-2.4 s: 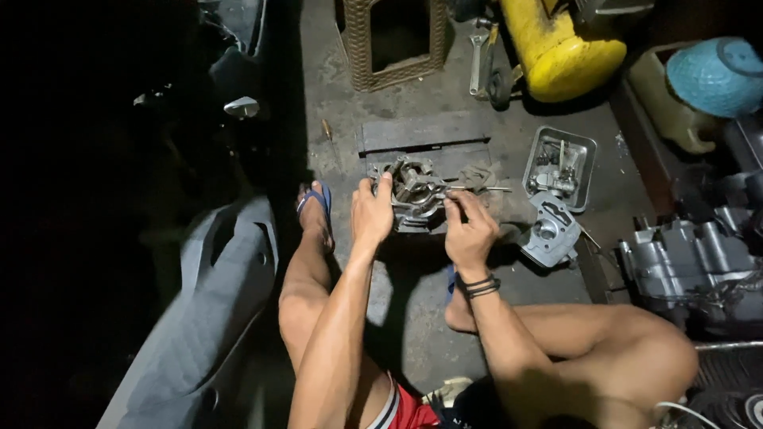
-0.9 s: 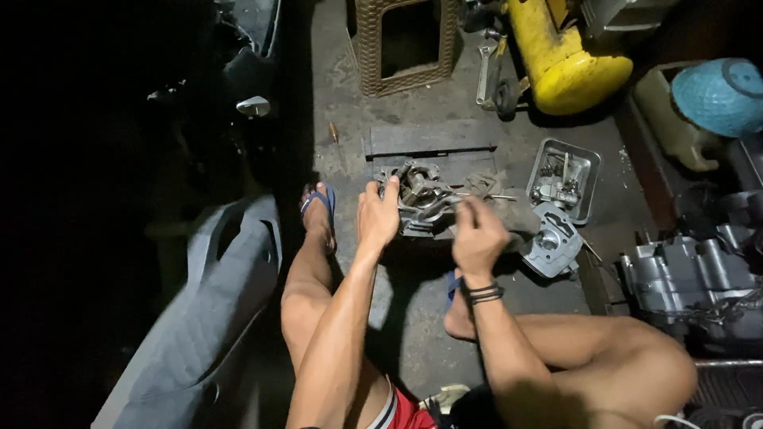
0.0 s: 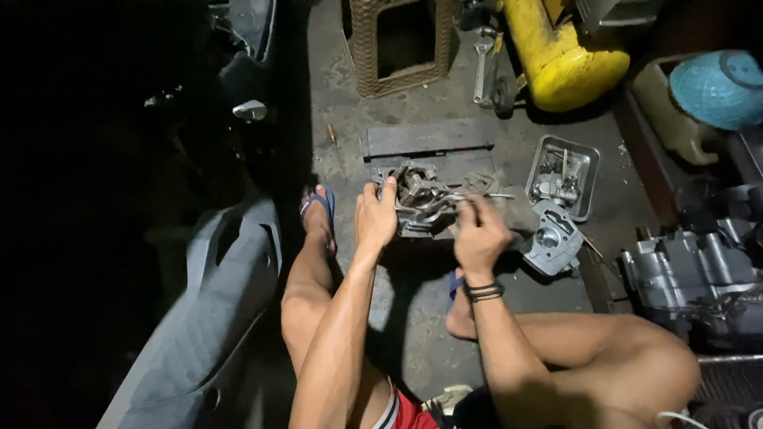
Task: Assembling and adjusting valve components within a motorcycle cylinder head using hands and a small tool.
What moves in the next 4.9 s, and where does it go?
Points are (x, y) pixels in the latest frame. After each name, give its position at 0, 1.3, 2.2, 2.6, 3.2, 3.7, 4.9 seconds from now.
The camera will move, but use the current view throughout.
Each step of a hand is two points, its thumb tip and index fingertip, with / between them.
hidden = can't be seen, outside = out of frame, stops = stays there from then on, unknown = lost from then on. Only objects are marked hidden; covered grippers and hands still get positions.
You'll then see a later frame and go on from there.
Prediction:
small metal wire brush: (451, 198) (463, 194) (447, 189) (467, 183) (448, 188) (440, 194) (442, 195)
right hand: (460, 203)/(466, 197) (481, 193)/(481, 185) (457, 193)/(458, 183) (484, 184)/(484, 172) (458, 188)/(463, 178) (449, 195)/(450, 187) (450, 195)/(454, 189)

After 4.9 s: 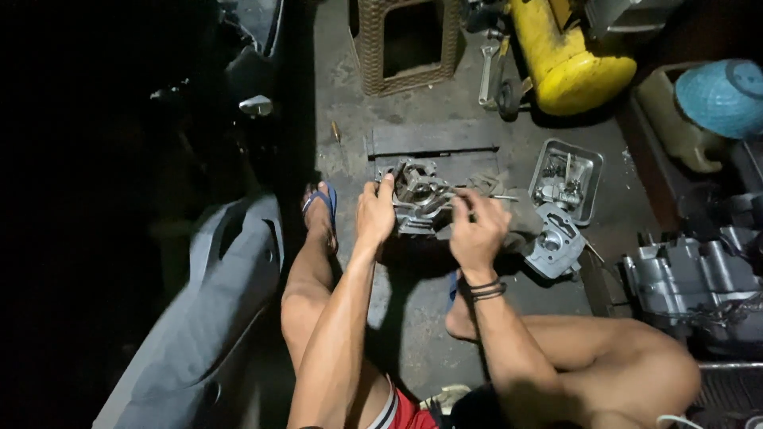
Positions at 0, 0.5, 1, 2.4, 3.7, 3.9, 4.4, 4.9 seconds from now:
small metal wire brush: (446, 198) (432, 202) (441, 199) (428, 204) (438, 197) (436, 198) stops
right hand: (454, 198)/(457, 192) (439, 203)/(441, 198) (449, 199)/(450, 195) (437, 203)/(437, 199) (446, 196)/(447, 192) (446, 195)/(445, 192) (437, 202)/(438, 197) (439, 201)/(440, 197)

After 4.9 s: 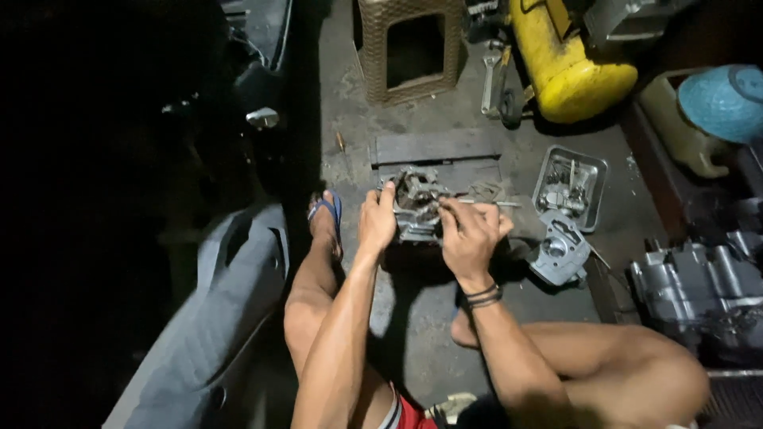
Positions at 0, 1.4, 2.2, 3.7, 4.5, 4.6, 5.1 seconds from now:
gray metal cylinder head: (416, 204) (418, 204) (416, 204) (441, 205) (394, 169) (353, 159) (370, 166)
small metal wire brush: (433, 205) (443, 202) (433, 205) (513, 166) (518, 134) (519, 130) (514, 138)
left hand: (390, 184)/(386, 198) (390, 184)/(385, 197) (388, 185)/(382, 197) (421, 181)/(414, 197) (359, 184)/(375, 181) (323, 182)/(343, 178) (338, 185)/(354, 179)
right hand: (441, 205)/(442, 201) (454, 201)/(453, 195) (441, 203)/(442, 201) (537, 177)/(531, 165) (544, 146)/(536, 135) stops

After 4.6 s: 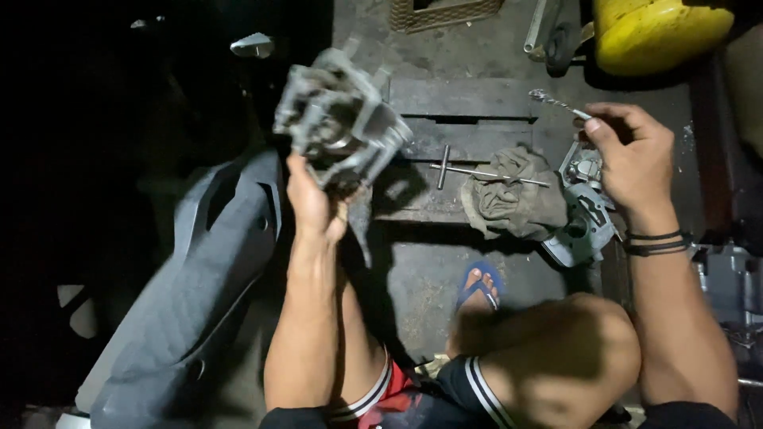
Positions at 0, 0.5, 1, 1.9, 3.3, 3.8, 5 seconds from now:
gray metal cylinder head: (340, 122) (361, 132) (457, 161) (473, 179) (477, 190) (476, 183) (475, 181)
small metal wire brush: (564, 106) (554, 116) (570, 125) (533, 105) (621, 125) (618, 126) (534, 162)
left hand: (298, 150)/(326, 144) (318, 156)/(341, 145) (414, 174)/(431, 175) (442, 180)/(439, 186) (451, 191)/(440, 185) (446, 171)/(427, 173) (446, 152)/(437, 168)
right hand: (594, 128)/(591, 114) (588, 128)/(588, 115) (589, 125)/(590, 118) (531, 129)/(537, 109) (630, 132)/(634, 116) (634, 132)/(623, 118) (558, 155)/(548, 151)

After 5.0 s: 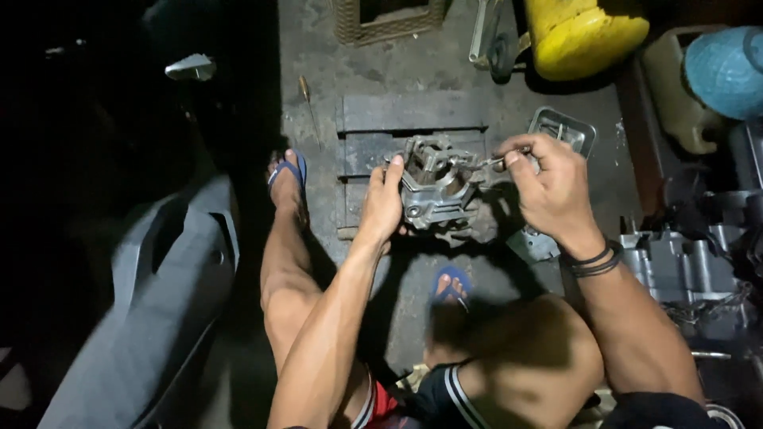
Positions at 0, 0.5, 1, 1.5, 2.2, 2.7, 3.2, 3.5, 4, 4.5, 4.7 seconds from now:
small metal wire brush: (489, 162) (455, 170) (450, 168) (442, 176) (437, 174) (449, 166) (436, 168) (448, 170) (435, 169) (457, 162) (462, 160)
right hand: (511, 154)/(501, 151) (461, 167)/(460, 160) (458, 160)/(456, 153) (449, 170)/(449, 162) (444, 170)/(447, 163) (457, 162)/(456, 150) (444, 167)/(444, 159) (455, 158)/(456, 146) (445, 168)/(446, 158) (465, 153)/(465, 148) (476, 151)/(470, 152)

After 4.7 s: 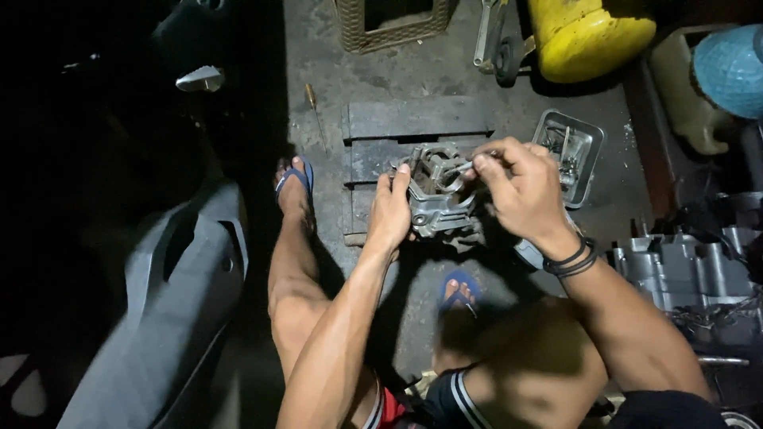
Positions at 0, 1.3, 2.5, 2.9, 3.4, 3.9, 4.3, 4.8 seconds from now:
small metal wire brush: (463, 167) (447, 181) (447, 179) (473, 153) (443, 155) (441, 154) (450, 160) (440, 169)
right hand: (476, 158)/(471, 159) (452, 178)/(455, 175) (453, 173)/(456, 172) (497, 148)/(492, 145) (451, 150)/(453, 141) (452, 153)/(452, 145) (462, 158)/(465, 151) (449, 156)/(455, 159)

